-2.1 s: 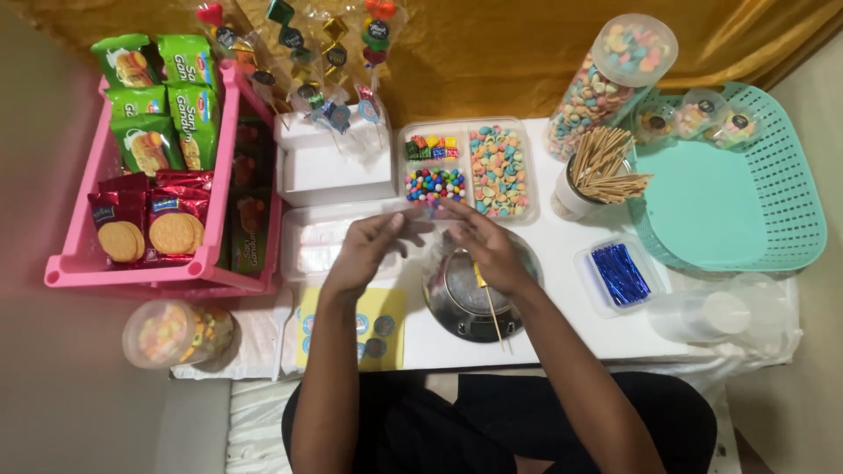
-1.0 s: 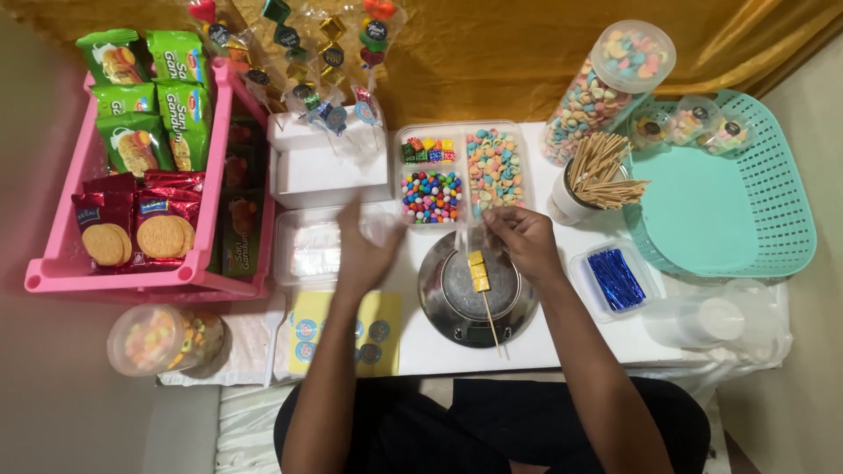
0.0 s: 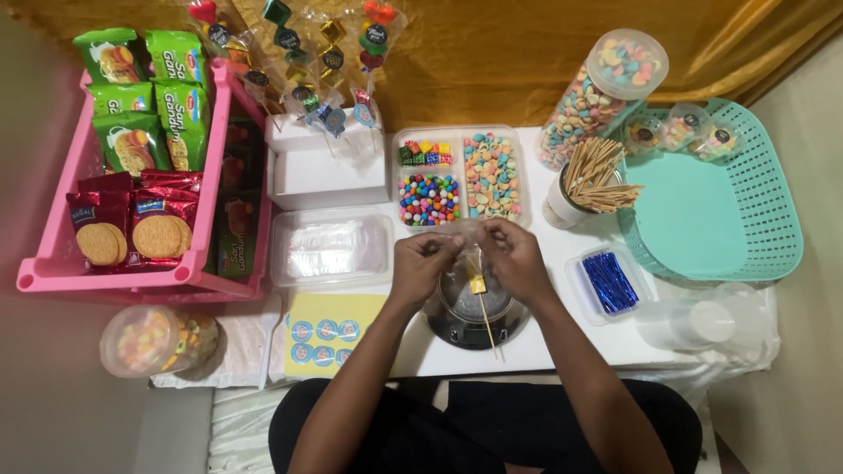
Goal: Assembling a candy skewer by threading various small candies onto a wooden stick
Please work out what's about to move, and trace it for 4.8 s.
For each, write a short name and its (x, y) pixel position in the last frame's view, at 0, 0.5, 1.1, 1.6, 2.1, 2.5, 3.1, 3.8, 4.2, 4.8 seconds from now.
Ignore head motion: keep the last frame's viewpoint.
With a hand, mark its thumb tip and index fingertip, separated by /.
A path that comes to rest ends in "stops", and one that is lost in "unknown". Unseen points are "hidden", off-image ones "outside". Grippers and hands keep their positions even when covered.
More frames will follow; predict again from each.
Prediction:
small clear plastic bag: (464, 255) (466, 258) (449, 237) (444, 243) (446, 245) (443, 241) (445, 235) (449, 230) (451, 231) (456, 230)
left hand: (462, 242)/(459, 246) (457, 243)/(465, 247) (456, 235)/(457, 245) (410, 219)/(430, 224) (427, 225)/(443, 220) (411, 226)/(441, 210) (424, 210)/(436, 208) (446, 212)/(450, 198) (447, 212)/(449, 199) (460, 216)/(461, 203)
right hand: (475, 230)/(476, 236) (481, 242)/(498, 248) (466, 251)/(464, 241) (442, 272)/(466, 237) (448, 263)/(460, 241) (442, 269)/(459, 245) (487, 330)/(508, 329) (484, 338)/(484, 331) stops

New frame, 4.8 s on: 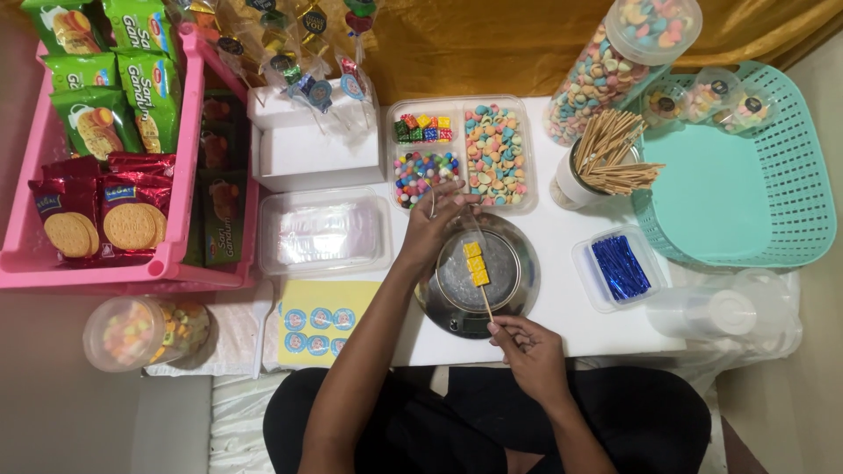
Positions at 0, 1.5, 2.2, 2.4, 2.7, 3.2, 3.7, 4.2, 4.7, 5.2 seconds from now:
wooden skewer with yellow candies: (481, 280) (483, 258) (492, 264) (493, 262) (496, 259) (497, 256) (499, 257) (489, 260) (491, 258) (481, 252)
small clear plastic bag: (457, 215) (483, 231) (485, 243) (489, 243) (495, 249) (496, 252) (500, 255) (495, 262) (495, 259) (485, 254)
left hand: (461, 200)/(462, 185) (484, 223)/(490, 208) (486, 225)/(505, 216) (480, 219)/(508, 217) (490, 225)/(516, 228) (499, 236)/(511, 247) (501, 244)/(505, 240) (502, 218)/(508, 246) (495, 231)/(514, 230) (486, 222)/(500, 229)
right hand: (491, 332)/(489, 323) (495, 302)/(495, 293) (495, 272)/(498, 269) (497, 270)/(498, 268) (504, 270)/(502, 269) (501, 264)/(506, 263) (501, 267)/(500, 269) (496, 271)/(495, 282) (496, 265)/(493, 293) (494, 271)/(493, 277)

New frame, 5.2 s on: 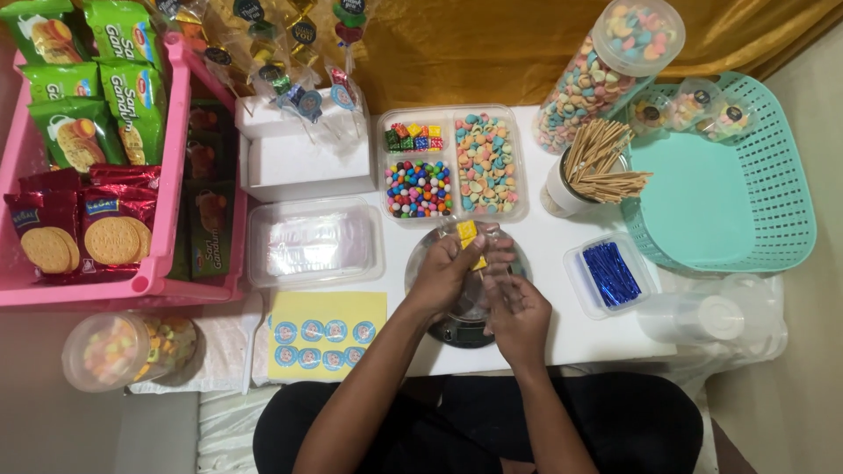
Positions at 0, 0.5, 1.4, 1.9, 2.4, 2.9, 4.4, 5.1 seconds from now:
wooden skewer with yellow candies: (477, 261) (473, 259) (477, 260) (478, 259) (473, 260) (493, 250) stops
small clear plastic bag: (479, 262) (478, 260) (477, 258) (479, 257) (473, 256) (493, 246) stops
left hand: (480, 230)/(494, 237) (475, 232)/(487, 233) (483, 234)/(494, 225) (484, 235)/(496, 231) (476, 235)/(489, 225) (495, 262)/(501, 254) (493, 278)/(500, 278) (492, 269)/(502, 267)
right hand: (489, 279)/(487, 285) (498, 283)/(500, 282) (478, 282)/(480, 295) (471, 296)/(490, 279) (472, 281)/(475, 288) (496, 272)/(490, 286) (502, 287)/(482, 300) (508, 256)/(506, 246)

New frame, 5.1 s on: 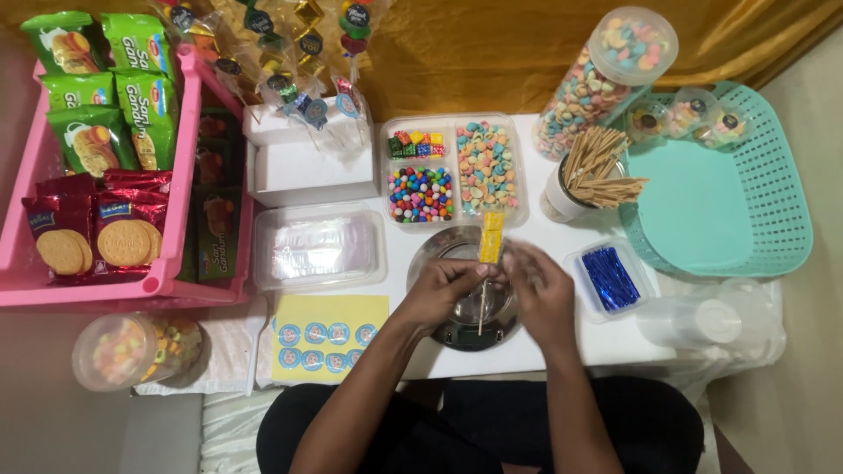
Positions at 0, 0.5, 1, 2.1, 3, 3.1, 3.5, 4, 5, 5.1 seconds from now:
wooden skewer with yellow candies: (489, 257) (478, 249) (476, 244) (492, 235) (485, 243) (484, 244) (485, 245) (495, 249) (501, 253) (504, 257)
small clear plastic bag: (489, 253) (478, 245) (476, 240) (493, 230) (486, 239) (485, 240) (485, 240) (497, 245) (505, 248) (508, 253)
blue twist tie: hidden hidden hidden hidden hidden hidden (616, 279) (488, 256) (497, 266) (499, 269)
left hand: (490, 270)/(500, 268) (486, 260)/(496, 261) (473, 256)/(484, 268) (493, 246)/(502, 257) (482, 253)/(488, 253) (480, 254)/(488, 255) (481, 255)/(486, 256) (487, 261)/(493, 267) (491, 259)/(498, 281) (492, 262)/(500, 283)
right hand: (506, 257)/(504, 248) (477, 250)/(475, 254) (476, 243)/(475, 244) (609, 268)/(611, 254) (615, 283)/(611, 274) (615, 283)/(613, 273) (615, 279)/(613, 275) (498, 263)/(500, 265) (512, 270)/(509, 274) (515, 269)/(513, 272)

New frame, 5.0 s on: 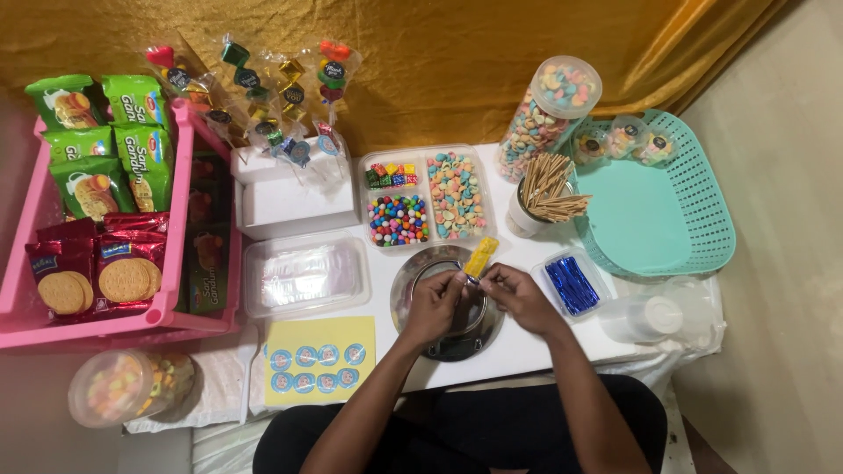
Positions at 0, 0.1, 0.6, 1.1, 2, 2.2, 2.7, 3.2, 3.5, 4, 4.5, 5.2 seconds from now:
wooden skewer with yellow candies: (473, 270) (476, 274) (498, 300) (476, 277) (433, 235) (431, 248) (436, 253) (436, 252) (436, 252) (438, 250) (450, 259) (444, 255)
small clear plastic bag: (476, 266) (479, 270) (502, 297) (478, 274) (433, 230) (431, 241) (435, 247) (435, 246) (435, 247) (439, 246) (451, 253) (445, 249)
blue twist tie: (470, 282) (472, 285) (490, 306) hidden hidden hidden (435, 263) (436, 263) (435, 261) (438, 261) (446, 270) (442, 265)
left hand: (464, 276)/(471, 295) (465, 279)/(474, 297) (486, 305)/(491, 314) (439, 277)/(452, 285) (425, 266)/(440, 280) (422, 268)/(440, 277) (428, 260)/(442, 266) (431, 261)/(442, 273) (429, 263)/(433, 267) (433, 263)/(438, 265) stops
right hand: (484, 286)/(481, 290) (487, 284)/(485, 287) (498, 285)/(496, 292) (433, 258)/(440, 247) (420, 263)/(424, 262) (426, 265)/(427, 262) (443, 262)/(445, 263) (445, 266)/(442, 265) (443, 261)/(440, 258) (447, 260)/(448, 253) (453, 262)/(424, 244) (449, 266)/(445, 260)

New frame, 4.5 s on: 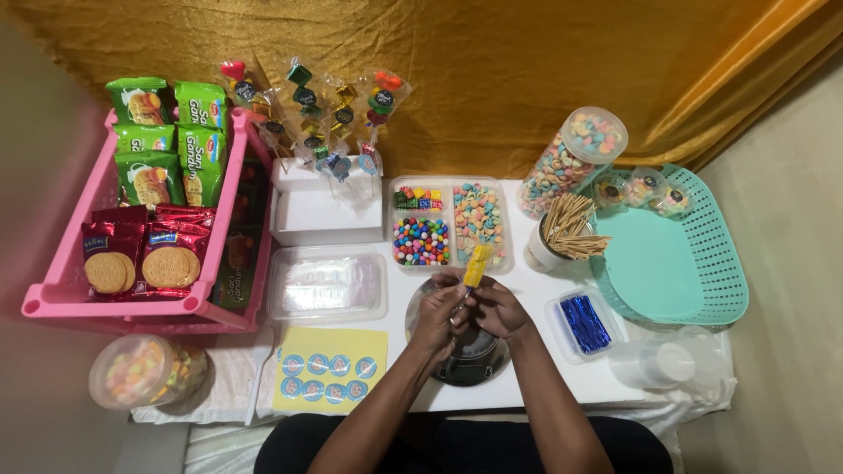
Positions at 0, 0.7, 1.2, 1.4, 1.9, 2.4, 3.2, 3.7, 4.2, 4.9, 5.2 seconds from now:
wooden skewer with yellow candies: (472, 282) (468, 277) (464, 277) (465, 278) (458, 275) (473, 307) (457, 322) stops
small clear plastic bag: (473, 276) (469, 272) (465, 272) (466, 273) (460, 270) (470, 303) (456, 320) stops
blue twist tie: (468, 292) (465, 287) (461, 285) (461, 287) (457, 285) (474, 316) (458, 328) stops
left hand: (460, 287)/(465, 290) (458, 288)/(462, 289) (457, 286)/(458, 284) (458, 288)/(457, 283) (455, 285)/(452, 279) (473, 320)/(475, 318) (390, 286)/(405, 296) (321, 270)/(353, 284) (332, 270)/(359, 285) stops
right hand: (474, 286)/(447, 266) (471, 288)/(467, 282) (467, 294)/(465, 290) (464, 290)/(463, 289) (455, 297)/(455, 285) (475, 318)/(478, 318) (417, 354)/(420, 345) (379, 379)/(376, 365) (366, 373)/(373, 358) (366, 376)/(369, 372) (366, 371)/(366, 364)

